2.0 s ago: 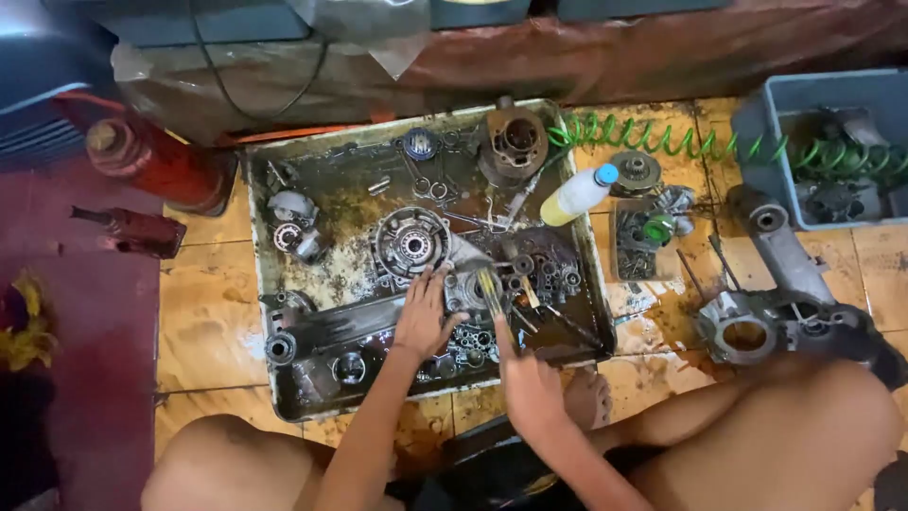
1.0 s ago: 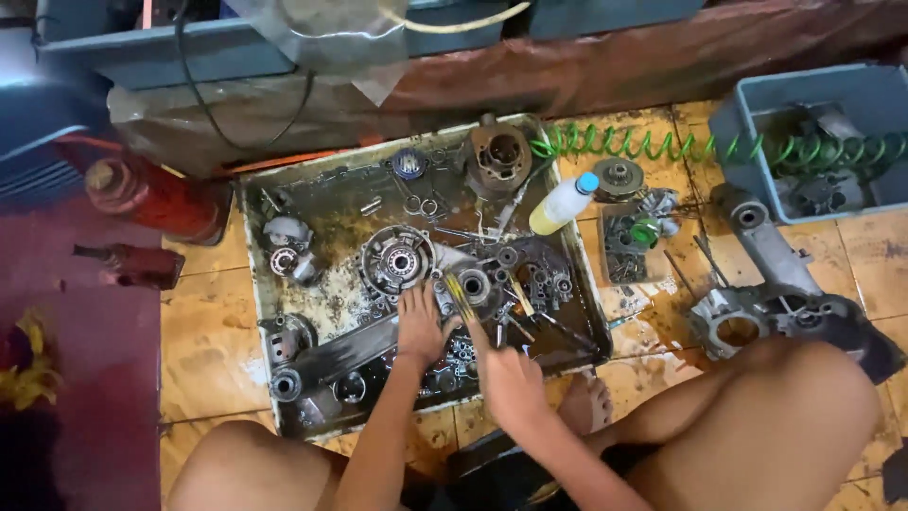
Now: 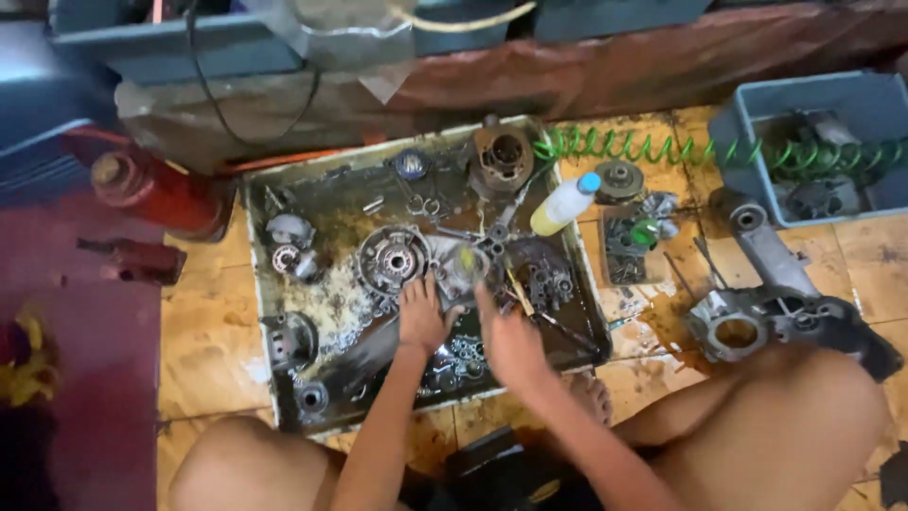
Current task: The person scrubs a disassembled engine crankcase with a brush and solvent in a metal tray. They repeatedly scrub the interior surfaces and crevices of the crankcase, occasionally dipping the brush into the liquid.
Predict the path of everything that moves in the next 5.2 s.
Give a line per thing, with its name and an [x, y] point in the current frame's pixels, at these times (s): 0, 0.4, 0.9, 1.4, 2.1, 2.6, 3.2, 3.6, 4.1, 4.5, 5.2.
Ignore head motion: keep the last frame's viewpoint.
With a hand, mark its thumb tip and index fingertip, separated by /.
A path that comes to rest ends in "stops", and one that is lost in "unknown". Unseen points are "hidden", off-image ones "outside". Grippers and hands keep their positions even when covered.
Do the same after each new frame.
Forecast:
yellow-handled scrub brush: [477, 281] [479, 291] [467, 290] [459, 318] [451, 276] [447, 283] [457, 275] [469, 271] [476, 267] [479, 276] [476, 304]
right hand: [477, 323]/[471, 287] [484, 335]/[477, 294] [482, 331]/[467, 300] [486, 376]/[465, 325] [474, 266]/[483, 270] [465, 271]/[467, 273] [482, 267]/[482, 271] [490, 261]/[500, 263] [477, 279]/[476, 285] [475, 274]/[475, 279] [490, 323]/[495, 319]

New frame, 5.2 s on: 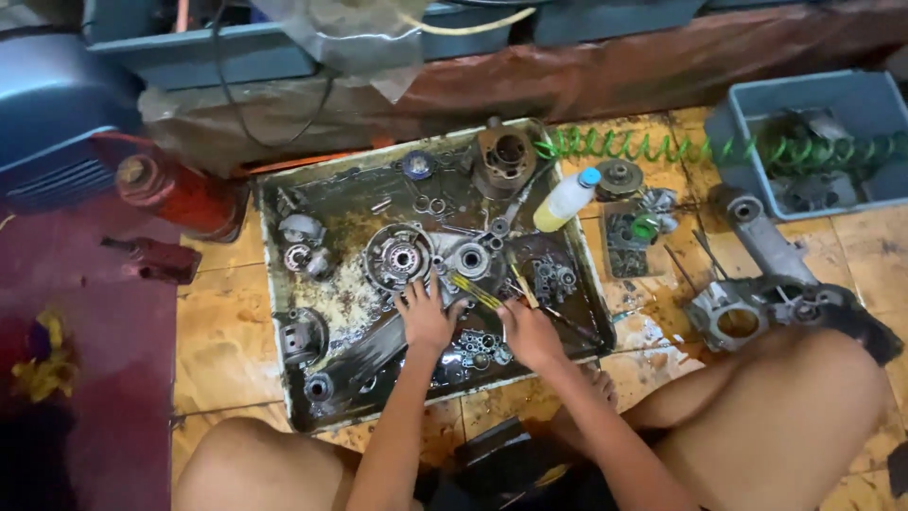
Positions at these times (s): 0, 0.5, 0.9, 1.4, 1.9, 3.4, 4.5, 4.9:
yellow-handled scrub brush: [482, 295] [513, 308] [492, 301] [479, 319] [492, 314] [482, 313] [493, 298] [496, 274]
right hand: [496, 312]/[500, 310] [520, 327]/[515, 338] [489, 320]/[473, 337] [484, 335]/[484, 342] [489, 333]/[483, 356] [480, 335]/[470, 358] [489, 320]/[484, 332] [499, 293]/[500, 299]

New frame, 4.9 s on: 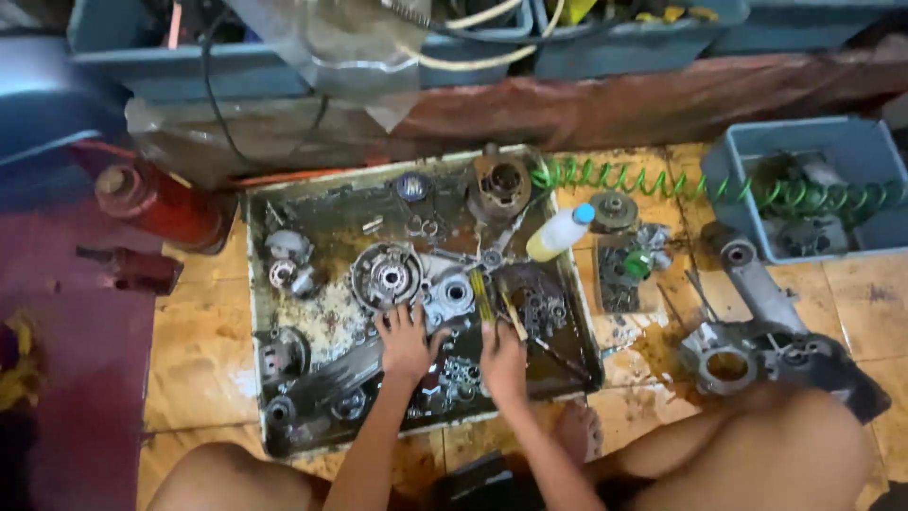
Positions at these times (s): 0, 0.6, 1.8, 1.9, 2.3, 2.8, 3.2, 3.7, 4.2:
yellow-handled scrub brush: [484, 305] [458, 306] [509, 305] [495, 299] [512, 288] [495, 301] [499, 282] [510, 310] [495, 296]
left hand: [447, 330]/[418, 304] [437, 335]/[400, 320] [431, 339]/[398, 306] [431, 336]/[395, 307] [431, 339]/[396, 311] [436, 336]/[401, 292] stops
right hand: [486, 325]/[487, 330] [466, 326]/[477, 339] [518, 329]/[502, 299] [521, 327]/[509, 309] [548, 324]/[543, 326] [525, 330]/[514, 323] [531, 296]/[527, 300] [542, 313]/[542, 326] [517, 332]/[521, 335]

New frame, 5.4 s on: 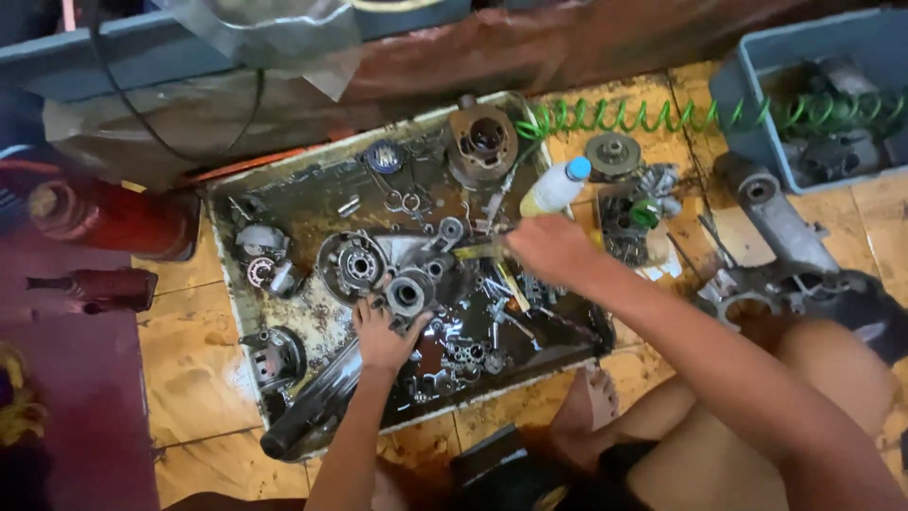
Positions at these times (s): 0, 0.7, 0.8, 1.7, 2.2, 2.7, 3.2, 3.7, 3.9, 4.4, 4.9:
yellow-handled scrub brush: [490, 250] [487, 257] [490, 261] [486, 256] [484, 261] [485, 261] [501, 240] [487, 271] [484, 274] [511, 251] [482, 275]
left hand: [431, 318]/[387, 280] [432, 313]/[387, 276] [428, 320]/[388, 289] [433, 317]/[389, 277] [431, 318]/[388, 278] [433, 318]/[387, 276] [426, 322]/[387, 291] [428, 319]/[382, 294] [427, 317]/[382, 294] [426, 321]/[384, 300] [428, 317]/[384, 292]
right hand: [509, 254]/[537, 263] [503, 264]/[523, 268] [509, 259]/[527, 262] [511, 259]/[522, 272] [512, 258]/[528, 264] [502, 263]/[520, 265] [532, 247]/[547, 256] [500, 291]/[527, 301] [513, 304]/[520, 310] [545, 273]/[548, 284] [497, 284]/[497, 297]

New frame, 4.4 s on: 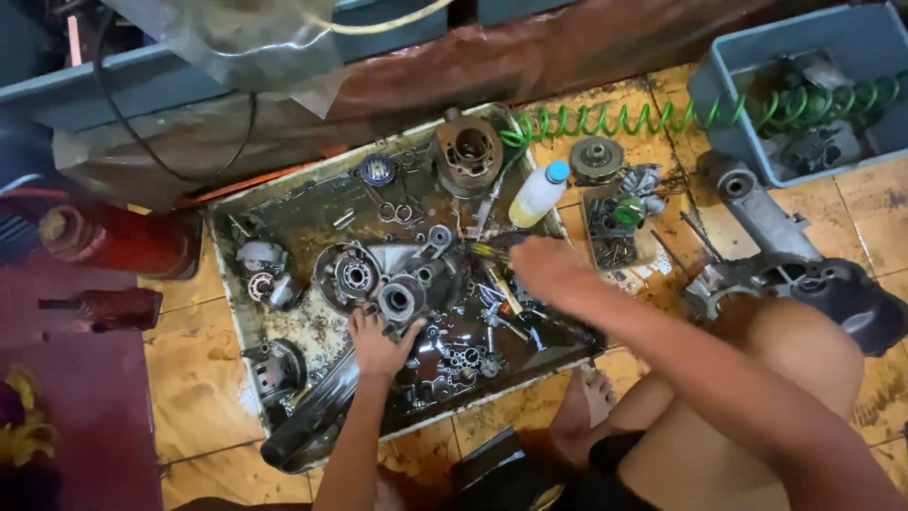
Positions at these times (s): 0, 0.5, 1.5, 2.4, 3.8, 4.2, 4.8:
yellow-handled scrub brush: [499, 255] [471, 280] [482, 285] [475, 310] [452, 312] [468, 278] [478, 277]
right hand: [533, 275]/[537, 286] [486, 288]/[488, 301] [469, 301]/[472, 286] [465, 327]/[467, 310] [439, 342]/[454, 312] [448, 287]/[455, 271] [453, 271]/[455, 277]

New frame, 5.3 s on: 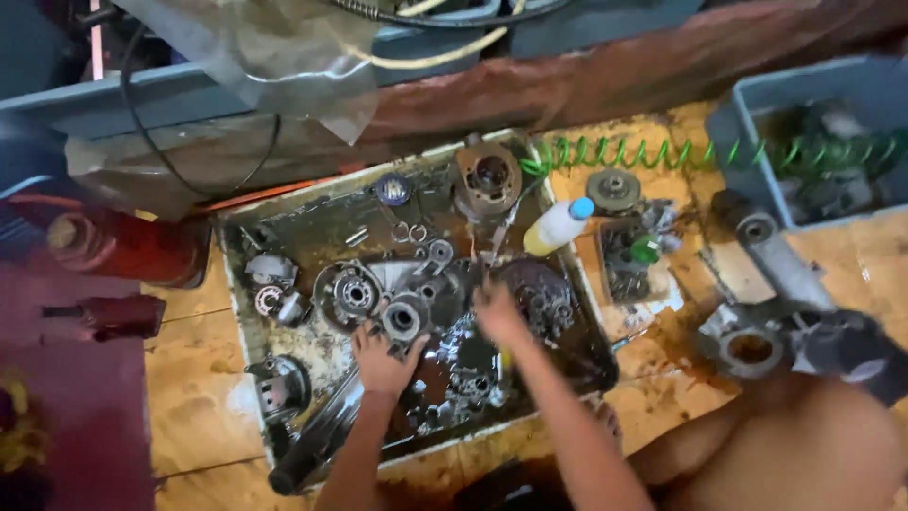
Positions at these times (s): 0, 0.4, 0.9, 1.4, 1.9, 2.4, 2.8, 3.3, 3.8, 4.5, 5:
yellow-handled scrub brush: [490, 298] [493, 302] [488, 321] [483, 292] [484, 292] [483, 286] [488, 300] [472, 274] [475, 274] [481, 283] [496, 308]
right hand: [473, 293]/[481, 294] [475, 281]/[478, 274] [464, 301]/[473, 284] [462, 270]/[468, 259] [474, 299]/[477, 276] [463, 271]/[468, 259] [463, 279]/[471, 269] [453, 277]/[449, 264] [471, 282]/[458, 253] [467, 316]/[473, 286] [478, 299]/[484, 282]

